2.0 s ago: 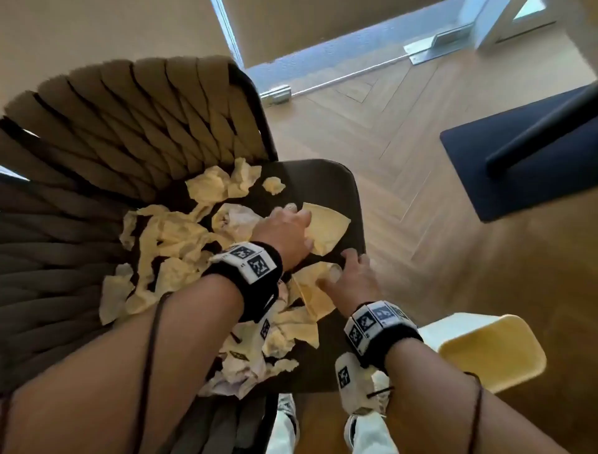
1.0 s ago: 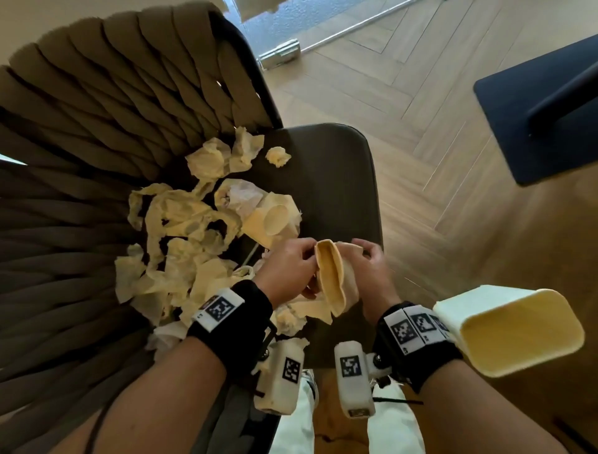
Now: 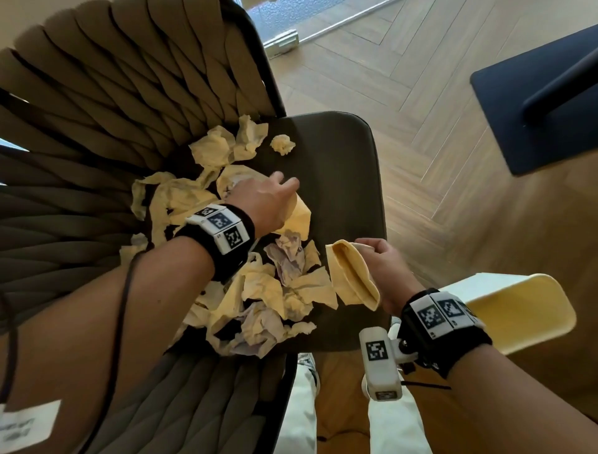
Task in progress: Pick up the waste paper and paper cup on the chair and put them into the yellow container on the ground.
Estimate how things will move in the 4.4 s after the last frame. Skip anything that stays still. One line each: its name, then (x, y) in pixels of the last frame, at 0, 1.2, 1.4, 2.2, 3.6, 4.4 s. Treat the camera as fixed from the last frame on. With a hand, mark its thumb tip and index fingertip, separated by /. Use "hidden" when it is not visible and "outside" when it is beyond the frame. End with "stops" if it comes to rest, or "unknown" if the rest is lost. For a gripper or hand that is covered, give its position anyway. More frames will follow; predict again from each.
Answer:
flattened paper cup: (350, 274) (553, 353) (537, 332) hidden hidden hidden
flattened paper cup: (357, 273) (537, 345) (528, 324) hidden hidden hidden
crushed paper cup: (295, 218) (525, 309) (521, 316) hidden hidden hidden
crumpled lavender-white paper: (287, 255) (287, 255) (287, 255) (287, 255) (300, 274) (359, 246)
crumpled cream napkin: (310, 291) (310, 291) (310, 291) (310, 291) (328, 250) (338, 224)
left hand: (281, 218)/(291, 184) (515, 315)/(518, 284) (517, 324)/(512, 297) (434, 313)/(420, 310) (303, 287)/(302, 259) (302, 288)/(292, 253)
right hand: (342, 246)/(353, 242) (582, 345)/(596, 353) (567, 334)/(580, 341) (478, 318)/(477, 317) (339, 251)/(334, 259) (370, 221)/(358, 231)

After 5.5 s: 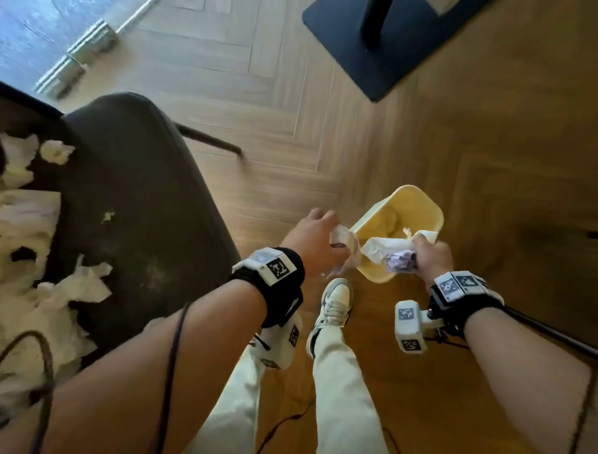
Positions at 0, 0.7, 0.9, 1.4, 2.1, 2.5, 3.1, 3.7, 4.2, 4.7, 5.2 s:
crumpled lavender-white paper: (401, 260) (394, 217) (394, 217) hidden hidden hidden hidden hidden hidden hidden hidden
crumpled lavender-white paper: (342, 247) (380, 241) hidden hidden hidden hidden hidden hidden hidden hidden hidden
large crumpled tissue: (56, 309) (56, 309) (56, 309) (56, 309) (78, 305) (78, 267) (147, 282) (119, 301) (122, 310) (43, 279) (139, 279)
small crumpled tissue: hidden hidden hidden hidden hidden hidden (82, 297) outside outside (96, 256) hidden
twisted tissue piece: hidden hidden hidden hidden hidden hidden hidden hidden hidden outside (13, 292)
left hand: (346, 250)/(338, 227) (374, 247)/(360, 242) (308, 274)/(296, 276) (130, 360)/(119, 358) (52, 337)/(36, 353) (20, 293)/outside (77, 324)/(68, 285) (7, 323)/outside outside (122, 287)/(123, 269) (58, 292)/(26, 264)
right hand: (415, 238)/(409, 247) (400, 237)/(402, 243) (350, 247)/(353, 250) (182, 301)/(184, 306) (76, 294)/(81, 288) (65, 256)/(20, 273) (132, 262)/(114, 265) (103, 284)/(104, 285) (108, 289)/(108, 292) (81, 239)/(71, 267) (136, 244)/(142, 257)

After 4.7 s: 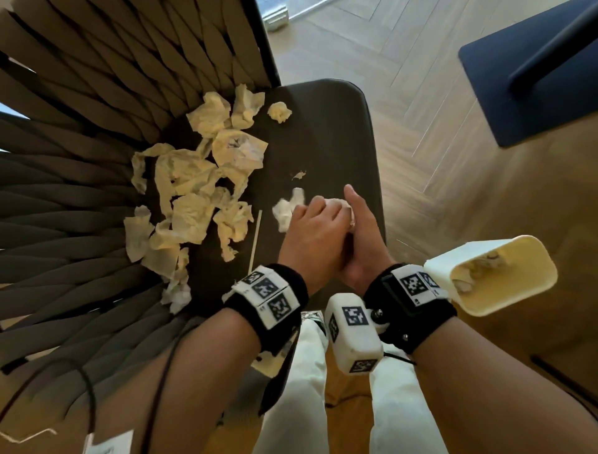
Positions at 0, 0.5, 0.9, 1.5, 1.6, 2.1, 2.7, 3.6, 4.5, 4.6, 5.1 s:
large crumpled tissue: (291, 209) (348, 234) (343, 250) (546, 311) (554, 318) (528, 290) (558, 276) hidden hidden hidden hidden
twisted tissue piece: (233, 225) (241, 210) (237, 189) (584, 254) (578, 263) (539, 274) hidden hidden hidden hidden hidden
flattened paper cup: (192, 217) (192, 217) (192, 217) (192, 217) (192, 217) (192, 217) (192, 217) (209, 209) (303, 208) (319, 208) (314, 218)
long tissue strip: (163, 183) (163, 183) (163, 183) (163, 183) (163, 183) (163, 183) (163, 183) (163, 183) (256, 228) (267, 241) (277, 256)
left hand: (346, 236)/(346, 223) (254, 221)/(235, 191) (242, 209)/(242, 203) (573, 296)/(577, 296) (561, 294)/(571, 298) (505, 287)/(509, 271) (420, 240)/(416, 246) (211, 227)/(197, 216) (221, 228)/(221, 205) (223, 217)/(225, 214) (243, 241)/(247, 240)
right hand: (344, 190)/(309, 207) (355, 206)/(352, 219) (347, 218)/(340, 229) (556, 287)/(542, 297) (565, 297)/(554, 302) (547, 283)/(523, 284) (477, 257)/(470, 259) (238, 237)/(243, 236) (300, 201)/(293, 198) (316, 197)/(308, 198) (312, 208)/(308, 210)

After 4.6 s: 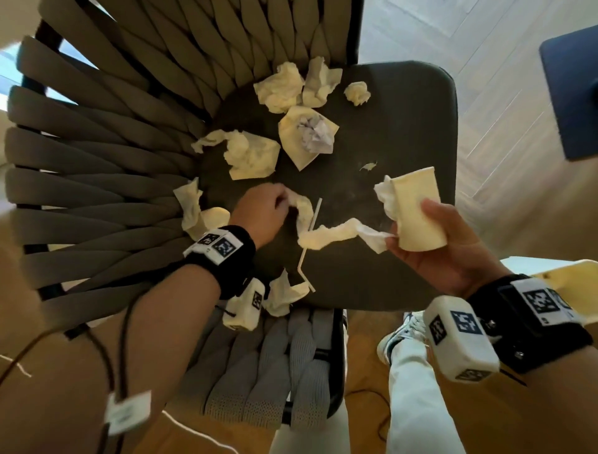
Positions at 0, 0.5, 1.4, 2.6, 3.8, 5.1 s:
flattened paper cup: (417, 210) (398, 218) (380, 187) (443, 237) hidden hidden
long tissue strip: (329, 233) (336, 250) (361, 228) (419, 276) hidden hidden
white bent straw: (306, 243) (306, 243) (306, 243) (295, 227) hidden hidden
small crumpled tissue: (283, 295) (283, 295) (283, 295) (312, 259) hidden hidden
flattened paper cup with paper wad: (307, 136) (307, 136) (307, 136) (307, 136) hidden (328, 189)
left hand: (286, 201)/(287, 198) (301, 229)/(305, 229) (307, 271)/(316, 247) (317, 243)/(325, 234) (567, 315)/(553, 303) (321, 178)/(315, 155)
right hand: (420, 197)/(398, 195) (401, 207)/(387, 208) (386, 191)/(371, 185) (446, 243)/(428, 233) outside (334, 169)/(346, 138)

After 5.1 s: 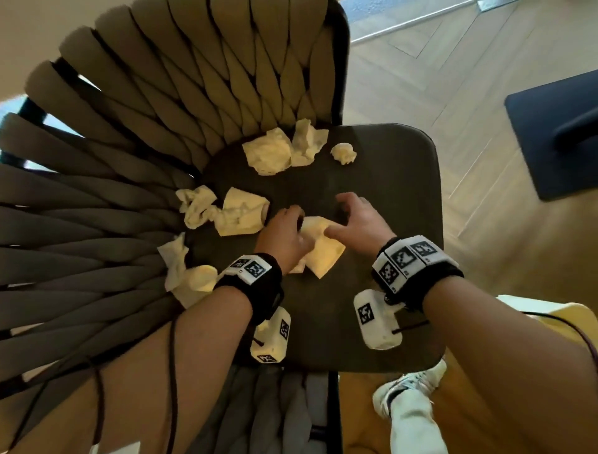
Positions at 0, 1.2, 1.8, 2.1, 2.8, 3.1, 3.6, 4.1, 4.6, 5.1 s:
flattened paper cup with paper wad: (319, 246) (310, 161) (341, 175) (487, 274) (592, 352) hidden hidden hidden hidden hidden
crumpled cream tissue: (268, 152) (260, 151) (282, 158) (414, 224) (526, 339) (539, 341) (539, 341) hidden hidden hidden
crumpled cream tissue: (307, 142) (298, 130) hidden hidden hidden hidden hidden hidden hidden hidden
crushed paper cup: (243, 212) (243, 212) (243, 212) (243, 212) (243, 212) (243, 212) (243, 212) (243, 212) (238, 216) (238, 250)
twisted tissue piece: (197, 205) (197, 205) (197, 205) (197, 205) (197, 205) (197, 205) (197, 205) (208, 207) (213, 202) hidden
crumpled white tissue: (174, 259) (174, 259) (174, 259) (174, 259) (174, 259) (174, 259) (174, 259) (181, 257) (189, 254) (196, 252)
left hand: (311, 236)/(304, 212) (257, 150)/(251, 144) (281, 157)/(280, 154) (425, 224)/(428, 225) (553, 357)/(550, 340) (568, 361)/(558, 334) (488, 296)/(480, 296) (230, 214)/(211, 207) (216, 214)/(221, 213) (175, 273)/(182, 258)
right hand: (325, 229)/(335, 196) (302, 156)/(309, 140) (339, 167)/(341, 163) (488, 271)/(483, 273) (587, 363)/(581, 358) outside/(592, 384) (498, 334)/(492, 332) (295, 280)/(295, 248) (246, 235)/(232, 192) (241, 253)/(225, 238)

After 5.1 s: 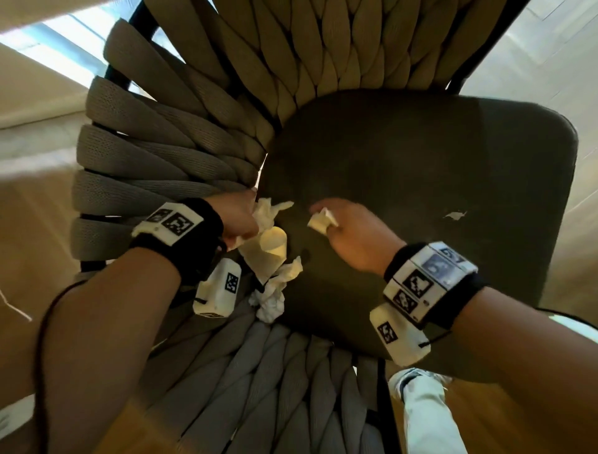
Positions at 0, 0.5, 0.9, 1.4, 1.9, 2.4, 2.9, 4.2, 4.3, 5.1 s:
crushed paper cup: (322, 221) (304, 265) (344, 243) (404, 227) (399, 259) (393, 273) (411, 284) (451, 328) (478, 339) outside
crumpled white tissue: (268, 212) (284, 217) (325, 199) (426, 193) (424, 227) (389, 242) (398, 255) hidden hidden hidden
crushed paper cup: (265, 252) (265, 252) (265, 252) (265, 252) (305, 279) (338, 293) (350, 301) (392, 263) (436, 293) outside
twisted white tissue: (276, 292) (276, 292) (276, 292) (276, 292) (276, 292) (312, 336) hidden (500, 305) (549, 327) outside
left hand: (252, 232)/(256, 215) (285, 243)/(280, 242) (319, 230)/(324, 221) (314, 221)/(314, 212) (302, 265)/(284, 246) (324, 284)/(310, 286) (350, 286)/(339, 285) (459, 277)/(450, 290) (517, 305)/(490, 315) outside
right hand: (329, 226)/(311, 206) (311, 265)/(289, 250) (349, 246)/(332, 221) (415, 228)/(417, 201) (412, 264)/(398, 220) (404, 268)/(398, 251) (416, 274)/(412, 259) (462, 318)/(451, 299) (491, 327)/(480, 310) outside

